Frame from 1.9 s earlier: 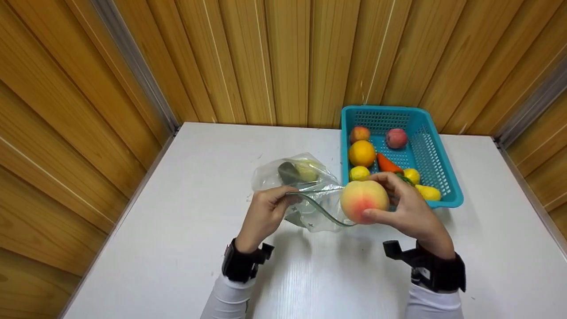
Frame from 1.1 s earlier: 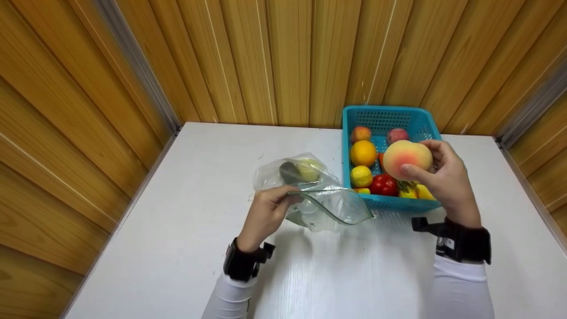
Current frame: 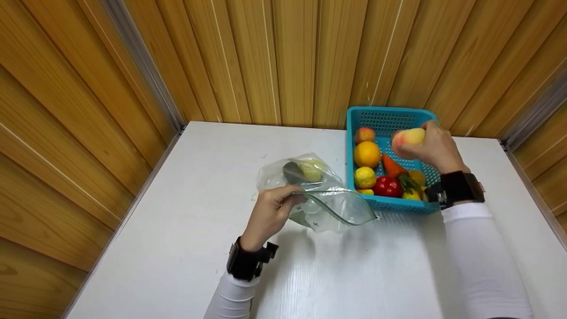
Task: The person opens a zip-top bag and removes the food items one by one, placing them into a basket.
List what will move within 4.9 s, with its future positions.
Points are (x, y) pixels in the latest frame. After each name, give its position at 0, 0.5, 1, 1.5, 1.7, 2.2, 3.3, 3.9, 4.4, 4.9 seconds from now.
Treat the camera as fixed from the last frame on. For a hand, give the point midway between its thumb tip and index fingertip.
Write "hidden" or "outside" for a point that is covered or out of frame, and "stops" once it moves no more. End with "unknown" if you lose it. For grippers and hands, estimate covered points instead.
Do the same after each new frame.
clear zip-top bag: (312, 191) (312, 192) (312, 192) (312, 192) (312, 192) (312, 192) (307, 190) (305, 189) (302, 188) (297, 186)
large pale peach: (410, 143) (412, 155) stops
right hand: (415, 141) (416, 149) (420, 155) (409, 148) (398, 147) (379, 169) (335, 218) (307, 205) (297, 189) (290, 185)

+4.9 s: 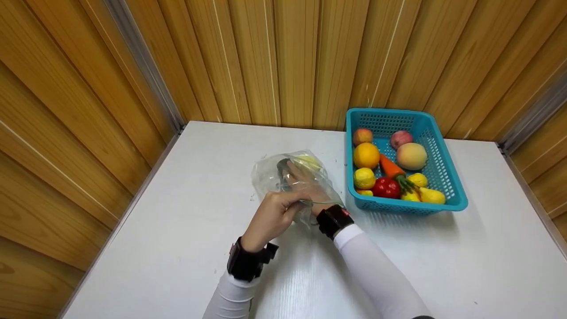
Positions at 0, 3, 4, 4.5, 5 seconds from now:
dark green avocado: (286, 171) hidden (336, 210) (344, 209) (364, 205)
left hand: (315, 206) (305, 197) (308, 200) stops

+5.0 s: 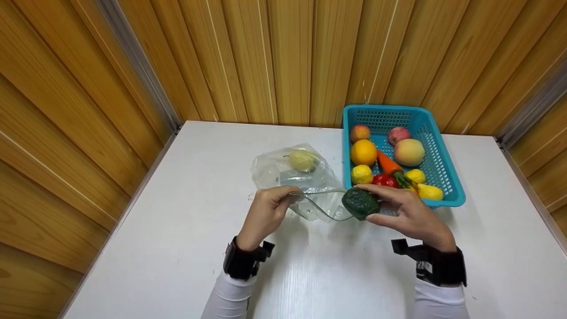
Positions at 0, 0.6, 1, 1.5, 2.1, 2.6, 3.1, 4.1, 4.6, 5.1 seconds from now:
dark green avocado: (361, 203) (386, 170) (394, 146) (391, 140) (387, 148) (380, 138) stops
right hand: (366, 205) (393, 172) (397, 145) (397, 141) (400, 149) (397, 146) (386, 144) (338, 213) (314, 205) (303, 188)

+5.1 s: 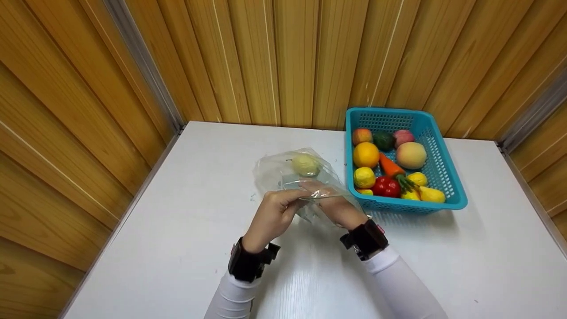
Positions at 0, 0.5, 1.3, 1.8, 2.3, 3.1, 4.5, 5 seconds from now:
pale yellow-green cabbage: (306, 165) (306, 165) (306, 163) (306, 164) (308, 164) (308, 169) (304, 184) (309, 191)
right hand: (306, 189) (301, 185) (305, 179) (309, 176) (311, 174) (308, 177) (306, 186) (307, 198)

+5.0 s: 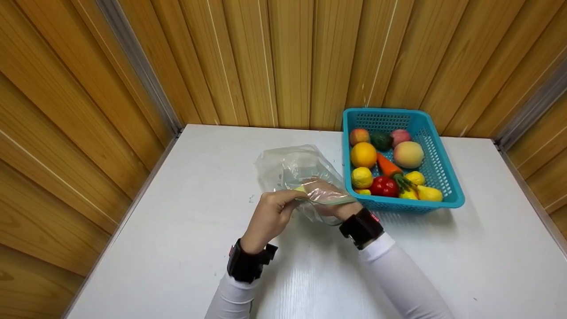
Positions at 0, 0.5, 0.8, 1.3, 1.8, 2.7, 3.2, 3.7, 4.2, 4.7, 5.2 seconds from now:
pale yellow-green cabbage: (306, 192) (314, 201) (320, 207) (337, 215) (352, 214) (383, 193) (403, 150) (404, 139) (399, 142) (394, 147) (394, 153)

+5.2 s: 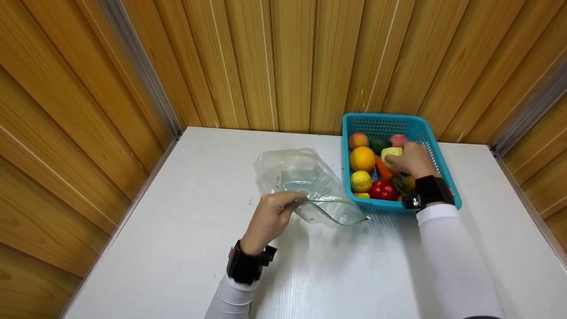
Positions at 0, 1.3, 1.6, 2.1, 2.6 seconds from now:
pale yellow-green cabbage: (392, 157) (381, 146) stops
right hand: (398, 159) (403, 141) (403, 143) (395, 173) (392, 185)

